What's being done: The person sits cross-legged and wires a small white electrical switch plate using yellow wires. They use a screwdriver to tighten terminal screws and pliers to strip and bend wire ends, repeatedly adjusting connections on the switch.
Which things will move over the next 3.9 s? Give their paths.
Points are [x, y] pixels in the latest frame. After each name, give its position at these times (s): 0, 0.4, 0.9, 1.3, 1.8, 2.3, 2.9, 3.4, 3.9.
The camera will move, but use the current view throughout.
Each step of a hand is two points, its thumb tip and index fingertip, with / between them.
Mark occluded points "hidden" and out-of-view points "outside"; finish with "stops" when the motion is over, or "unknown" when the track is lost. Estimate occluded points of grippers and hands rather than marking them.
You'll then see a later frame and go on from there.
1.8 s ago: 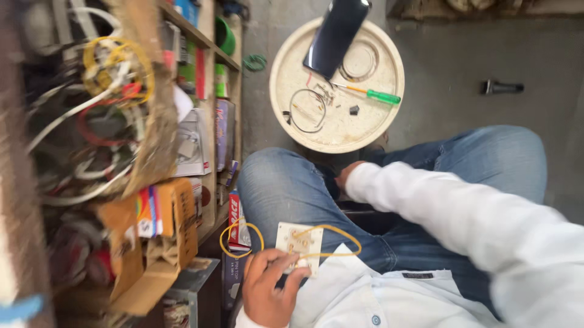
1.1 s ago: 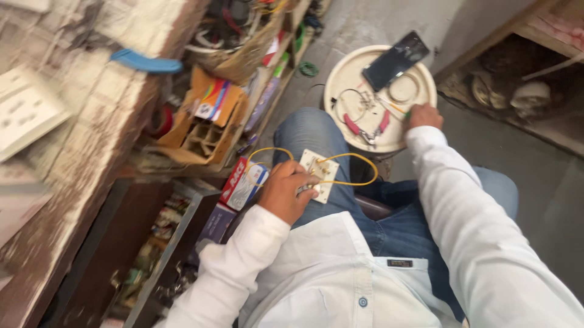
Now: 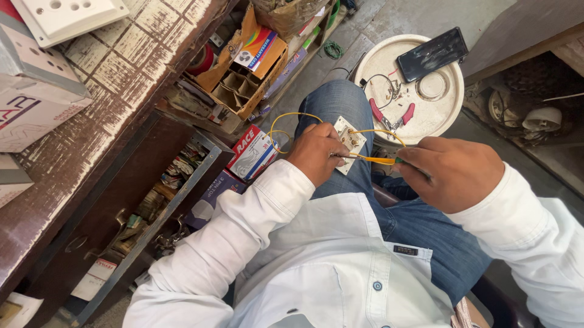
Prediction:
white switch plate: [348, 144] [347, 144] [345, 143] [345, 143] [341, 138] [338, 151] [332, 148] [330, 148] [327, 147]
green and yellow screwdriver: [388, 161] [379, 162] [371, 165] [373, 162] [409, 120] [415, 133] stops
yellow wire: [398, 138] [396, 139] [388, 136] [388, 134] [396, 157] [359, 191] [344, 193] stops
yellow wire: [287, 114] [286, 114] [284, 113] [284, 113] [281, 111] [292, 106] [308, 94] [276, 103] hidden
left hand: [341, 164]/[346, 155] [341, 164]/[347, 155] [337, 161]/[343, 156] [338, 163]/[344, 154] [324, 144]/[324, 136] [336, 139]/[327, 139] [315, 136]/[326, 131] [327, 140]/[321, 120] [317, 128]/[306, 136]
right hand: [402, 172]/[401, 158] [393, 177]/[390, 163] [382, 184]/[390, 166] [380, 162]/[398, 167] [404, 120]/[414, 122] [338, 148]/[338, 138] [335, 145]/[338, 140] stops

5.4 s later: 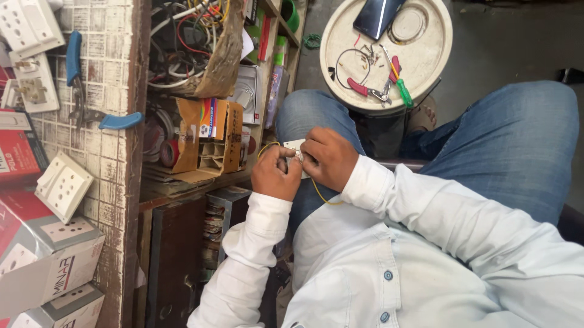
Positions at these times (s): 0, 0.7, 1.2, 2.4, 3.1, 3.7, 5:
white switch plate: [297, 155] [297, 153] [299, 155] [297, 161] [297, 162] [300, 162] [282, 135]
green and yellow screwdriver: [398, 78] [398, 78] [398, 78] [398, 78] [398, 78] [398, 78] [368, 110]
yellow wire: [327, 200] [326, 201] [328, 201] [327, 208] [328, 206] [334, 204] [329, 161]
yellow wire: [266, 146] [270, 142] hidden [267, 144] [261, 150] [255, 155] [237, 151]
left hand: [296, 157]/[291, 155] [295, 155]/[291, 152] [290, 150]/[288, 144] [291, 159]/[293, 153] [299, 167]/[289, 146] [307, 167]/[290, 147] [289, 142]/[265, 123]
right hand: [305, 158]/[305, 151] [303, 158]/[304, 151] [306, 158]/[305, 151] [304, 160]/[303, 152] [303, 162]/[299, 155] [308, 163]/[303, 156] [390, 117]/[382, 108]

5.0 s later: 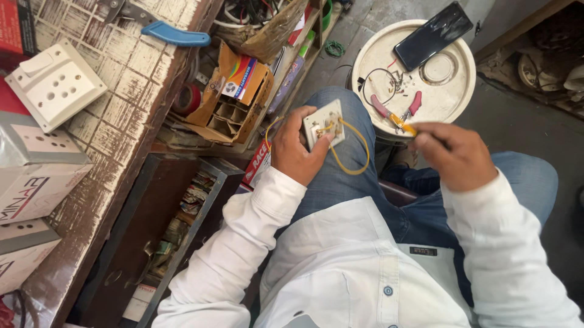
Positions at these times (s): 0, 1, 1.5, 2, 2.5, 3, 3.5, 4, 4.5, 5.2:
green and yellow screwdriver: [412, 131] [378, 153] [381, 153] [374, 158] [369, 154] [400, 135] [408, 138] outside outside [364, 146]
yellow wire: [363, 167] [346, 175] [347, 177] [348, 179] [348, 173] [377, 137] [374, 144] hidden hidden hidden
yellow wire: [270, 128] [269, 121] [269, 122] [269, 123] [270, 119] [272, 121] [266, 111] [281, 122] [271, 122] [294, 153]
white switch plate: hidden hidden hidden hidden hidden outside outside outside [222, 22] [345, 132]
left hand: [327, 136]/[312, 109] [328, 139]/[322, 106] [328, 141]/[322, 108] [328, 144]/[323, 110] [319, 136]/[310, 107] [303, 118]/[313, 120] [301, 117]/[315, 120] [326, 128]/[329, 110] [333, 127]/[341, 98] [279, 116]/[275, 94]
right hand: [424, 144]/[417, 134] [389, 165]/[389, 150] [384, 170]/[396, 152] [384, 168]/[385, 161] [380, 153]/[377, 163] [373, 152]/[385, 135] [388, 149]/[382, 137] outside unknown

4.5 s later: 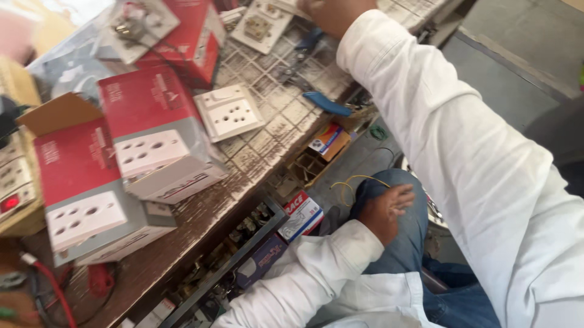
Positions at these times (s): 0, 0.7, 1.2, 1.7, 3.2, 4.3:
green and yellow screwdriver: [478, 131] [453, 240] [460, 246] [476, 217] [456, 206] [456, 206]
pink-handled wire cutter pliers: [450, 214] [450, 214] [450, 214] [450, 214] [439, 205] [442, 244]
yellow wire: [344, 183] [378, 219] [422, 267] [390, 279] [360, 296] [367, 298]
white switch plate: [366, 100] [428, 214] [457, 234] [472, 236] stops
left hand: [399, 207]/[413, 185] [367, 184]/[367, 165] [416, 238]/[431, 216] [404, 207]/[408, 206] [396, 225]/[396, 223] [408, 237]/[410, 234]

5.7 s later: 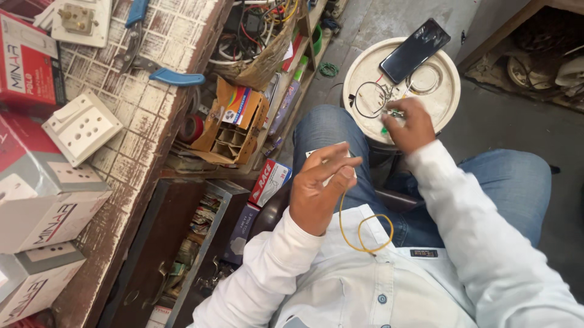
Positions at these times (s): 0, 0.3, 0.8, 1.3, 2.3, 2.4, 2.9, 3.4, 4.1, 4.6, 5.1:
yellow wire: [363, 246] [375, 249] [491, 164] [462, 158] [377, 234] [377, 233] [378, 233] [378, 232] [380, 229] [381, 228] [386, 208]
white switch plate: [313, 155] [313, 155] [313, 155] [356, 163] [340, 158] [341, 158] [343, 158] [342, 157] [343, 158] stops
left hand: [350, 170]/[358, 159] [381, 171]/[384, 154] [376, 171]/[373, 161] [347, 177]/[360, 168] [332, 172]/[331, 167] [335, 172]/[330, 168] [336, 175]/[330, 166] stops
right hand: [381, 124]/[384, 112] [379, 173]/[365, 175] [385, 172]/[407, 168] [370, 183]/[391, 177] [347, 178]/[354, 177] [347, 179]/[354, 179] [347, 180]/[355, 179] [347, 180]/[354, 178] [348, 178]/[350, 173] [349, 178]/[352, 172] [403, 111]/[404, 105]

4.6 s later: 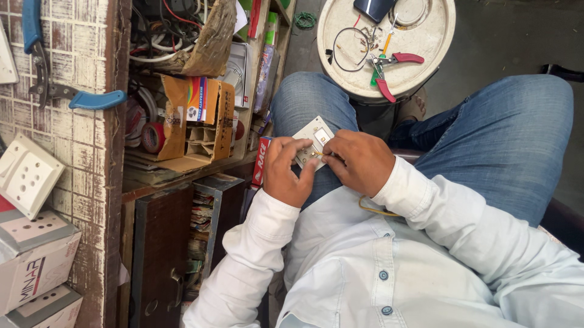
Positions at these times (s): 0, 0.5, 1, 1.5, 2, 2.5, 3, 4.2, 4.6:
green and yellow screwdriver: [382, 54] [382, 54] [383, 54] [388, 50] [387, 44] [392, 96] [336, 151] [338, 160] [347, 148]
pink-handled wire cutter pliers: [388, 67] [382, 75] [400, 54] [389, 71] stops
yellow wire: [370, 209] [372, 186] [363, 175] [359, 177] [356, 175] [357, 176] [356, 175] [357, 176] [355, 158]
white switch plate: [313, 141] [317, 143] [301, 139] stops
right hand: [326, 160]/[328, 153] [383, 66]/[384, 58] [380, 77]/[387, 66] [380, 74]/[379, 65] [386, 70]/[391, 59] [409, 102]/[405, 92] [366, 155]/[350, 144] [349, 175]/[355, 157] [366, 147]/[377, 147]

